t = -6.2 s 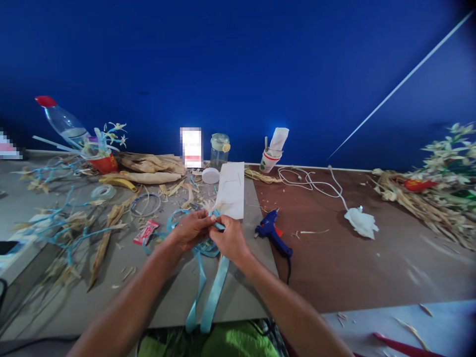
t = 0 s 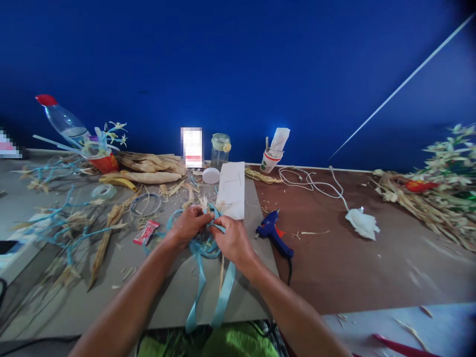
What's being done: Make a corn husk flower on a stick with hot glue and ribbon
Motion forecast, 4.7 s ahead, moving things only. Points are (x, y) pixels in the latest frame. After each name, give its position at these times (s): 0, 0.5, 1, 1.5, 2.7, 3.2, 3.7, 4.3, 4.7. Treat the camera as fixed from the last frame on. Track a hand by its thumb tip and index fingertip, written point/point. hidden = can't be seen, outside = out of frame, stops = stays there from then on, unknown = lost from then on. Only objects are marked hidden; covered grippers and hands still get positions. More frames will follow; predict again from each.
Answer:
corn husk flower sprig: (205, 206) (209, 206) (209, 206) (207, 205) (207, 206) (204, 205) (205, 205) (211, 205) (215, 205)
left hand: (217, 216)/(208, 223) (214, 218)/(217, 215) (216, 217)/(209, 221) (213, 218)/(206, 223) (214, 214)/(214, 217) (210, 211)/(210, 216) (211, 210)/(211, 217) (216, 213)/(209, 219) (216, 217)/(215, 219)

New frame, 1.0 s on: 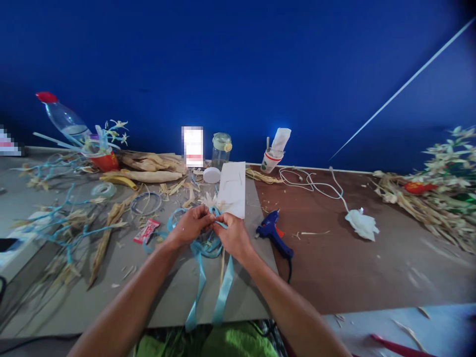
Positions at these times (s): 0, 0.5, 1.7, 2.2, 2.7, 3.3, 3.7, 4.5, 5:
right hand: (213, 224)/(211, 225) (214, 221)/(216, 225) (213, 223)/(210, 227) (213, 218)/(215, 225) (213, 223)/(214, 228) (213, 227)/(209, 230) (215, 224)/(213, 229) (213, 230)/(212, 236) (215, 225)/(211, 227)

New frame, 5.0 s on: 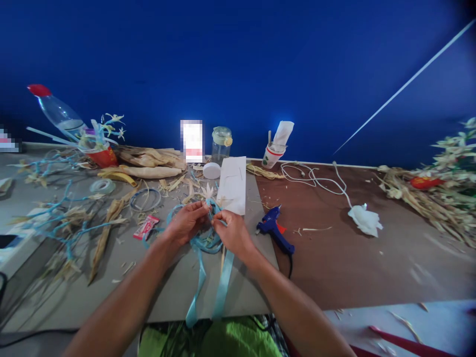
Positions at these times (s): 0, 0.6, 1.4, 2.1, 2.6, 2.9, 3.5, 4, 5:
blue hot glue gun: (272, 226) (272, 226) (272, 226) (272, 226) (272, 226) (272, 226) (272, 226) (271, 225) (254, 228)
right hand: (214, 221)/(210, 224) (217, 221)/(213, 227) (216, 221)/(212, 227) (216, 218)/(215, 222) (219, 213)/(220, 216) (220, 211)/(220, 213) (227, 215)/(227, 207) (270, 236)/(277, 220) (252, 245)/(248, 235)

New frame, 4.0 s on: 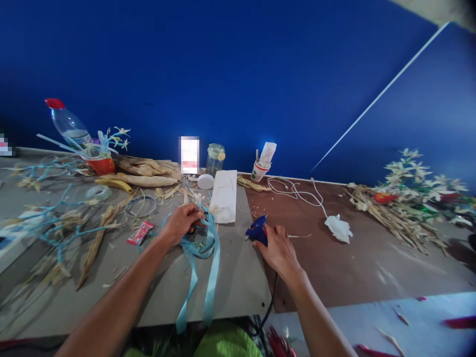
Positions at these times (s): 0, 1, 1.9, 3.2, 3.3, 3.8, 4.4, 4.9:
blue hot glue gun: (259, 232) (243, 230) (225, 235) (220, 239) (220, 241) (221, 240) (223, 237) (244, 230)
right hand: (258, 242)/(264, 228) (241, 244)/(238, 238) (224, 244)/(224, 245) (219, 252)/(226, 252) (219, 254)/(226, 254) (220, 253)/(227, 253) (221, 249)/(228, 250) (241, 239)/(244, 237)

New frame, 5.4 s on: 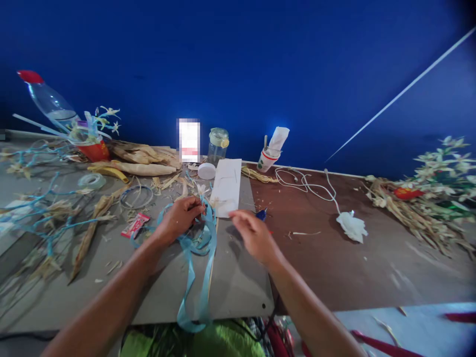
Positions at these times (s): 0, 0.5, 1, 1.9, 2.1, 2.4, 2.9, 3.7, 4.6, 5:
left hand: (206, 208)/(205, 214) (205, 209)/(203, 213) (209, 212)/(204, 214) (216, 213)/(206, 214) (216, 212)/(207, 211) (216, 211)/(210, 210) (207, 205)/(198, 212) (204, 204)/(208, 202) (207, 206)/(211, 207) (210, 209)/(209, 214)
right hand: (235, 218)/(229, 218) (203, 219)/(207, 222) (206, 222)/(210, 224) (209, 223)/(212, 223) (210, 221)/(213, 223) (207, 222)/(211, 222) (205, 226)/(210, 226) (212, 221)/(214, 222) (209, 221)/(211, 223) (210, 219)/(215, 219)

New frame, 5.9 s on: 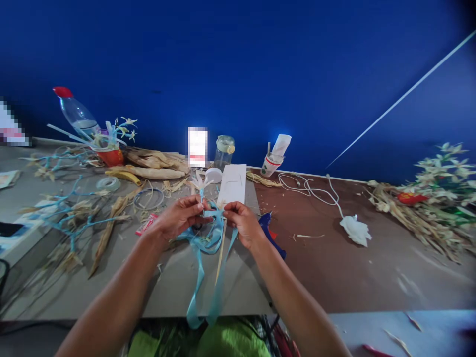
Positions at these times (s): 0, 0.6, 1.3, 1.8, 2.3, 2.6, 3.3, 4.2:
corn husk flower sprig: (201, 188) (192, 186) (176, 181) (178, 182) (182, 183) (181, 182) (185, 184) (191, 186)
long light blue ribbon: (205, 239) (206, 239) (201, 236) (196, 232) stops
black-handled scissors: (197, 225) (197, 225) (197, 225) (197, 225) (209, 211) (220, 205) (227, 221) (222, 221)
left hand: (205, 207)/(206, 209) (201, 207)/(203, 208) (185, 196)/(186, 196) (185, 199)/(186, 200) (187, 200)/(189, 200) (187, 200)/(189, 200) (196, 197)/(196, 199) (199, 198)/(199, 201)
right hand: (223, 213)/(227, 210) (218, 210)/(222, 209) (214, 202)/(209, 204) (201, 214)/(204, 207) (213, 218)/(213, 210) (216, 209)/(218, 203) (233, 240)/(220, 234) (226, 243)/(216, 235)

